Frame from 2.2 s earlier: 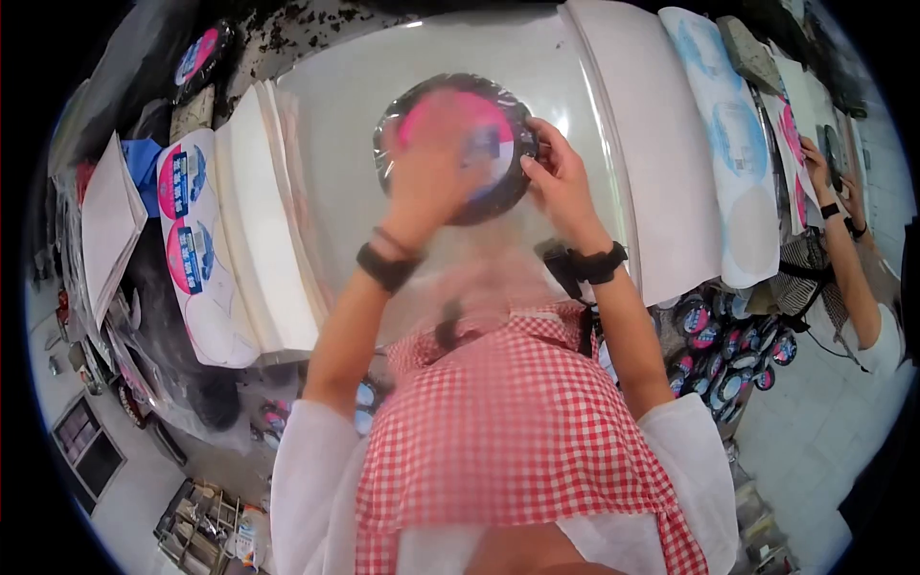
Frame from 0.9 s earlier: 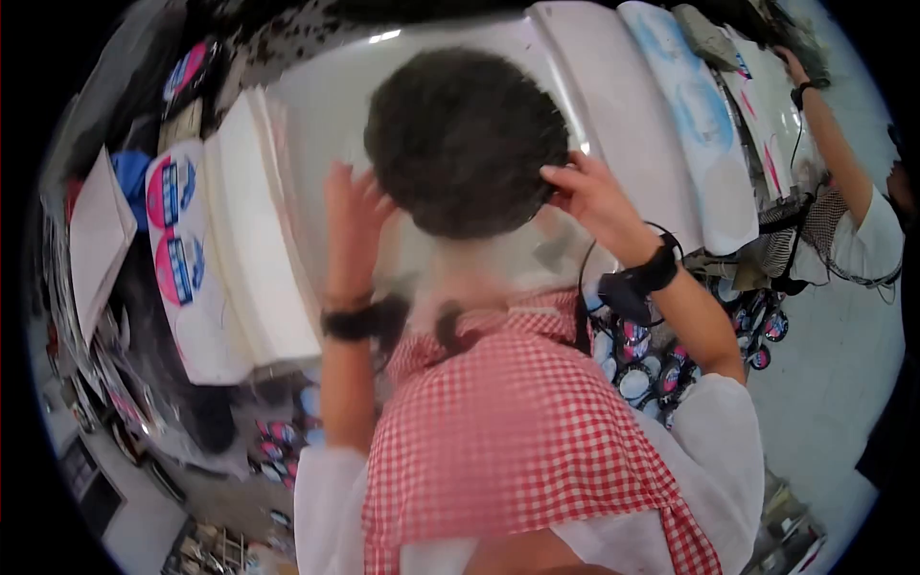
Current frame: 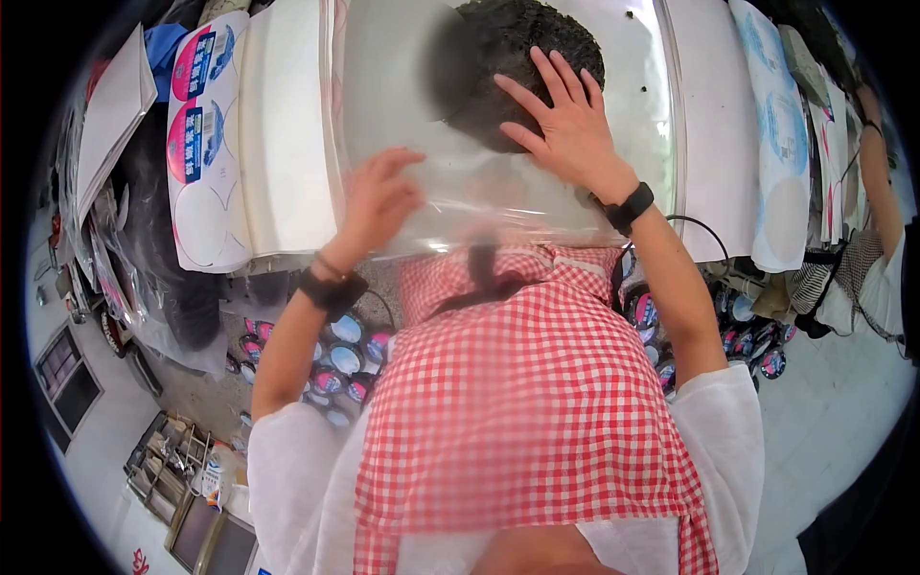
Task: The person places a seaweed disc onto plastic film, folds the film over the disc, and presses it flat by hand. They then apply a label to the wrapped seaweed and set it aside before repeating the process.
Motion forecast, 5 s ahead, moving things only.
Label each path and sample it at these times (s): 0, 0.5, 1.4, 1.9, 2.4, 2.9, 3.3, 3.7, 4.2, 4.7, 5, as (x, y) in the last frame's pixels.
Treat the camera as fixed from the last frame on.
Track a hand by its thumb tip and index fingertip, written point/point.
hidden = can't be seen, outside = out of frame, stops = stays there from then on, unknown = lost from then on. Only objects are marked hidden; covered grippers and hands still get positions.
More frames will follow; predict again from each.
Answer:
dark round seaweed disc: (520, 75) (521, 65) (514, 53) (512, 59) (513, 54) (513, 53) (505, 55) stops
clear plastic film sheet: (496, 122) (510, 87) (515, 59) (512, 50) (511, 47) (512, 56) (503, 58) (516, 60) (519, 58) (513, 58) (509, 60)
round light blue label: (783, 126) (783, 126) (783, 126) (783, 126) (783, 126) (783, 126) (783, 126) (783, 126) (792, 136) (845, 175) (811, 121)
left hand: (418, 202)/(415, 195) (516, 88)/(486, 53) (529, 79)/(535, 48) (521, 70)/(506, 46) (535, 64)/(505, 6) (542, 46)/outside (522, 40)/(532, 21) (543, 55)/(546, 36) (537, 46)/(544, 34) (532, 47)/(523, 26) (531, 43)/(518, 31)
right hand: (507, 125)/(501, 79) (553, 109)/(555, 106) (543, 78)/(553, 45) (523, 70)/(547, 41) (512, 71)/(519, 35) (512, 60)/(511, 38) (538, 78)/(564, 29) (714, 106)/(721, 95) (768, 138)/(780, 136) (857, 209)/(853, 206) (787, 146)/(785, 117)

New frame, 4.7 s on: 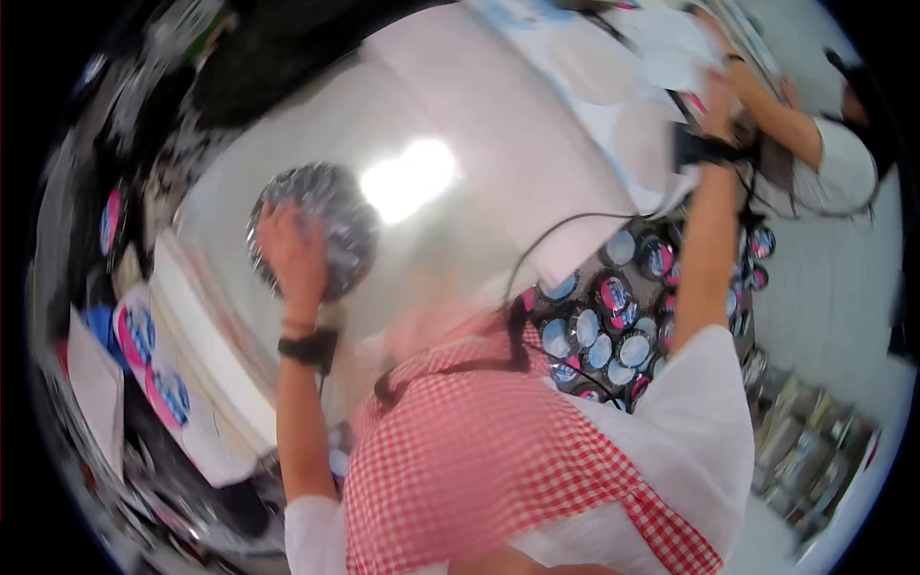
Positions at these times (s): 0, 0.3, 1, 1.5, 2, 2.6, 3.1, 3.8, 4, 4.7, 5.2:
dark round seaweed disc: (312, 233) (312, 235) (312, 237) (312, 239) (296, 217) (300, 229) (304, 226) (307, 225) (306, 227) outside hidden
clear plastic film sheet: (312, 233) (312, 235) (312, 237) (312, 239) (296, 217) (300, 229) (304, 226) (307, 225) (306, 227) hidden hidden
round light blue label: (673, 50) (553, 66) (286, 241) (304, 235) (284, 241) hidden hidden hidden hidden hidden hidden
round pink and blue label: (167, 397) (167, 397) (167, 397) (167, 397) (167, 397) (170, 395) (143, 490) (288, 220) (285, 222) hidden hidden
left hand: (312, 220)/(296, 210) (310, 218)/(296, 215) (319, 236)/(293, 212) (229, 301)/(214, 285) (297, 284)/(265, 263) (185, 385)/(177, 385) (161, 510)/(161, 509) (325, 273)/(317, 259) (337, 232)/(314, 195) (167, 521)/(138, 520) (153, 378)/(168, 271)
right hand: (706, 71)/(702, 72) (541, 123)/(526, 91) (279, 228)/(271, 194) (274, 270)/(254, 241) (312, 253)/(297, 197) (343, 280)/(315, 264) (374, 232)/(361, 187) (363, 212)/(369, 165) (363, 212)/(369, 170) (347, 160)/(345, 120) outside

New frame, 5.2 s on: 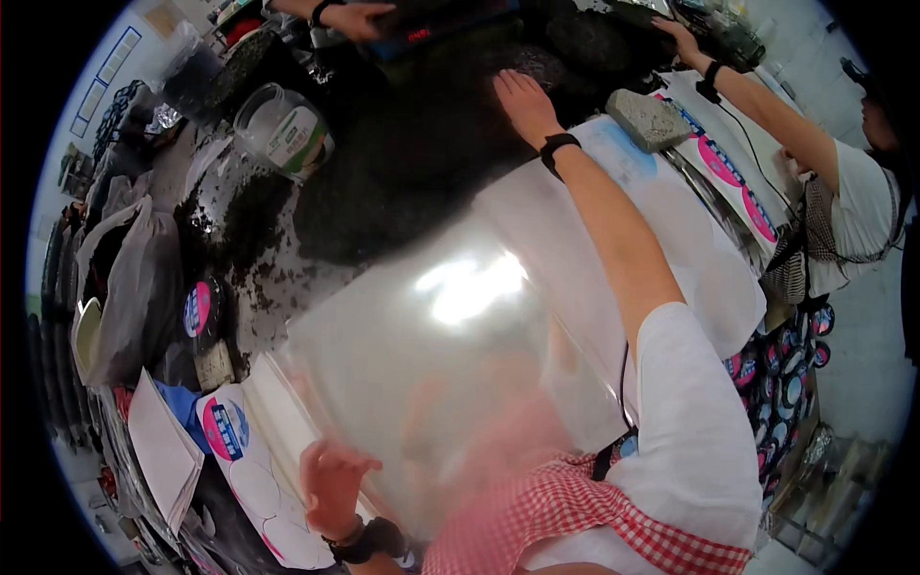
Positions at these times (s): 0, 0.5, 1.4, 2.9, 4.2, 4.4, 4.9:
dark round seaweed disc: (520, 83) (529, 364) (441, 405) (430, 398) stops
clear plastic film sheet: (431, 367) (431, 367) (431, 367) (445, 384) (439, 355) (437, 354) (443, 365)
left hand: (307, 527)/(315, 435) (450, 419)/(450, 380) (410, 429)/(371, 415) (462, 415)/(422, 401) (423, 405)/(400, 384) (428, 409)/(407, 385) (427, 400)/(405, 374)
right hand: (508, 96)/(497, 75) (561, 417)/(543, 398) (457, 437)/(433, 415) (465, 443)/(460, 419) (429, 395)/(427, 360) (426, 404)/(418, 370) (428, 400)/(416, 364)

